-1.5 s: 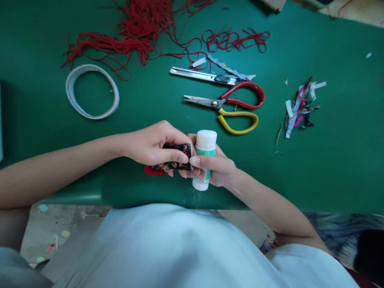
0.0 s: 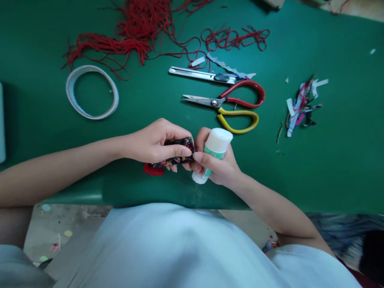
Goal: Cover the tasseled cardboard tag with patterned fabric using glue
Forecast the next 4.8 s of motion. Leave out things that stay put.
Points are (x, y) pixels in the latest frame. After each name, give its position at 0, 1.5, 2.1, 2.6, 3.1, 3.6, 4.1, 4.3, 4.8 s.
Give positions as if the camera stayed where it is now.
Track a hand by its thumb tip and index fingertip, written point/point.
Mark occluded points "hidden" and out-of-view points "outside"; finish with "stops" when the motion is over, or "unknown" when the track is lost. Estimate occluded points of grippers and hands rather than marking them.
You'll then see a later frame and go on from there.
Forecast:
floral fabric-covered tag with red tassel: (173, 157) (169, 161) (169, 160) (170, 158) (171, 154) (174, 154) (177, 153) (179, 152) (181, 157)
white and green glue stick: (212, 154) (218, 151) (218, 151) (218, 151) (219, 149) (224, 152) (229, 152) (232, 151) (226, 149)
left hand: (195, 159)/(190, 159) (195, 140)/(181, 157) (196, 144)/(183, 158) (195, 134)/(183, 157) (185, 121)/(186, 125) (198, 114)/(178, 133) (195, 132)/(186, 132) (194, 121)/(187, 138) (195, 154)/(189, 153)
right hand: (190, 154)/(198, 153) (188, 160)/(205, 153) (188, 159)/(206, 153) (190, 159)/(204, 153) (191, 157)/(207, 151) (195, 159)/(212, 155) (196, 159)/(214, 154) (198, 159)/(217, 153) (207, 153)/(214, 147)

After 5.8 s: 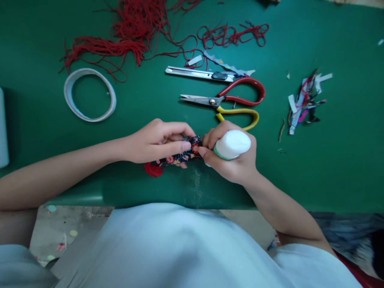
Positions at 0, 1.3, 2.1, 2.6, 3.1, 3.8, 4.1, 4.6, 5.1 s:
floral fabric-covered tag with red tassel: (179, 156) (192, 128) (184, 112) (183, 123) (176, 106) (182, 117) (181, 116) (185, 115) (184, 113)
white and green glue stick: (228, 147) (247, 140) (238, 154) (231, 151) (218, 143) (219, 139) stops
left hand: (190, 145)/(194, 145) (192, 157)/(189, 143) (183, 123)/(176, 145) (199, 145)/(192, 139) (195, 124)/(186, 122) (190, 141)/(188, 130) (192, 142)/(189, 128) (192, 142)/(189, 124) (193, 139)/(190, 119)
right hand: (195, 153)/(212, 152) (224, 130)/(239, 137) (204, 148)/(223, 152) (195, 150)/(217, 151) (200, 152)/(205, 138) (211, 137)/(202, 127) (211, 136)/(208, 125) (210, 137)/(206, 125) (214, 130)/(204, 121)

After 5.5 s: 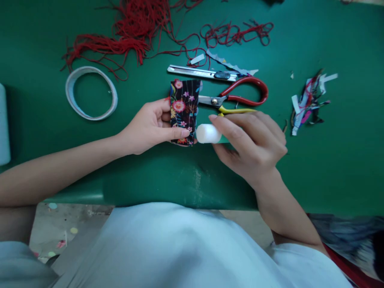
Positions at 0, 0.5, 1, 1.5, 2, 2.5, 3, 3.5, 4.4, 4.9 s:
white and green glue stick: (222, 135) (219, 132) (223, 129) (223, 130) (224, 128) (230, 129) (227, 127) (223, 129) (229, 127) (228, 126)
left hand: (195, 135)/(189, 118) (194, 132)/(188, 112) (194, 130)/(191, 110) (194, 125)/(191, 113) (194, 128)/(188, 116) (196, 126)/(192, 113) stops
right hand: (213, 132)/(205, 116) (209, 128)/(202, 114) (215, 126)/(212, 110) (217, 130)/(208, 114) (220, 125)/(207, 118) (216, 125)/(215, 117) (222, 129)/(218, 122) (208, 127)/(211, 126) (216, 127)/(213, 121) (223, 126)/(218, 117)

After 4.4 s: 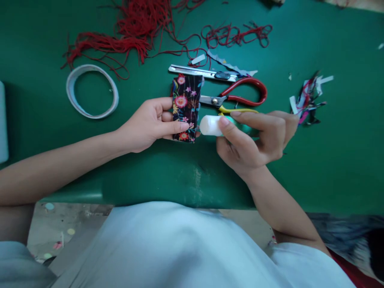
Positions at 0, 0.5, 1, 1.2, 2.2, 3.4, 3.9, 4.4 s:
floral fabric-covered tag with red tassel: (187, 107) (186, 107) (188, 106) (191, 115) (194, 125) (194, 122) (195, 123) (196, 126)
white and green glue stick: (229, 126) (228, 125) (235, 126) (224, 135) (216, 141) (237, 144) (231, 142) (227, 141)
left hand: (198, 125)/(194, 112) (197, 125)/(194, 112) (200, 126)/(194, 111) (198, 137)/(192, 122) (198, 150)/(192, 136) (199, 145)/(193, 132) (197, 146)/(195, 133) (197, 151)/(194, 136)
right hand: (216, 126)/(213, 121) (223, 125)/(219, 116) (214, 132)/(220, 108) (207, 139)/(207, 119) (190, 153)/(201, 133) (202, 146)/(220, 142) (194, 155)/(213, 136) (191, 151)/(206, 142)

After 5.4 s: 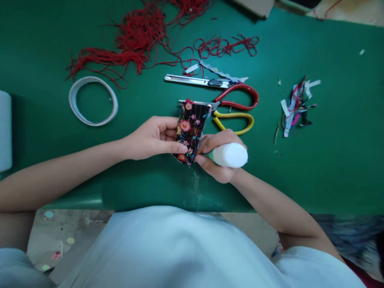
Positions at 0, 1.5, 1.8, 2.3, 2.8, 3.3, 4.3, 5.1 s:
floral fabric-covered tag with red tassel: (191, 131) (190, 129) (189, 129) (186, 124) stops
white and green glue stick: (224, 155) (228, 144) (229, 143) (222, 143) (218, 139) (225, 135) (226, 136) (220, 137)
left hand: (192, 153)/(191, 140) (194, 143)/(194, 137) (193, 141)/(192, 135) (191, 138)/(189, 129) (191, 138)/(190, 127) (192, 134)/(191, 125) stops
right hand: (193, 157)/(205, 155) (195, 146)/(211, 142) (195, 144)/(211, 142) (209, 151)/(215, 135) (203, 145)/(208, 138) (209, 140)/(214, 133) (209, 139)/(214, 134) (213, 134)/(214, 136)

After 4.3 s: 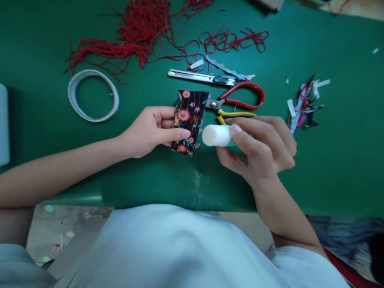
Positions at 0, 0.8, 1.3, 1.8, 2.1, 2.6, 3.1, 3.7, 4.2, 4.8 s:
white and green glue stick: (230, 136) (224, 137) (225, 137) (228, 133) (232, 133) (226, 134) (227, 132) (230, 128) (231, 129) (253, 135)
left hand: (197, 134)/(195, 124) (197, 134)/(196, 124) (198, 134)/(198, 124) (198, 135)/(199, 118) (198, 135)/(198, 118) (197, 138)/(196, 116) (194, 141)/(195, 117) (196, 140)/(195, 120) (194, 140)/(196, 121) (194, 139)/(197, 117)
right hand: (212, 138)/(219, 133) (216, 133)/(219, 135) (213, 137)/(219, 137) (219, 131)/(222, 131) (215, 134)/(221, 127) (218, 131)/(221, 130) (216, 134)/(218, 127) (217, 133)/(219, 121) (212, 133)/(216, 122) (218, 129)/(230, 121)

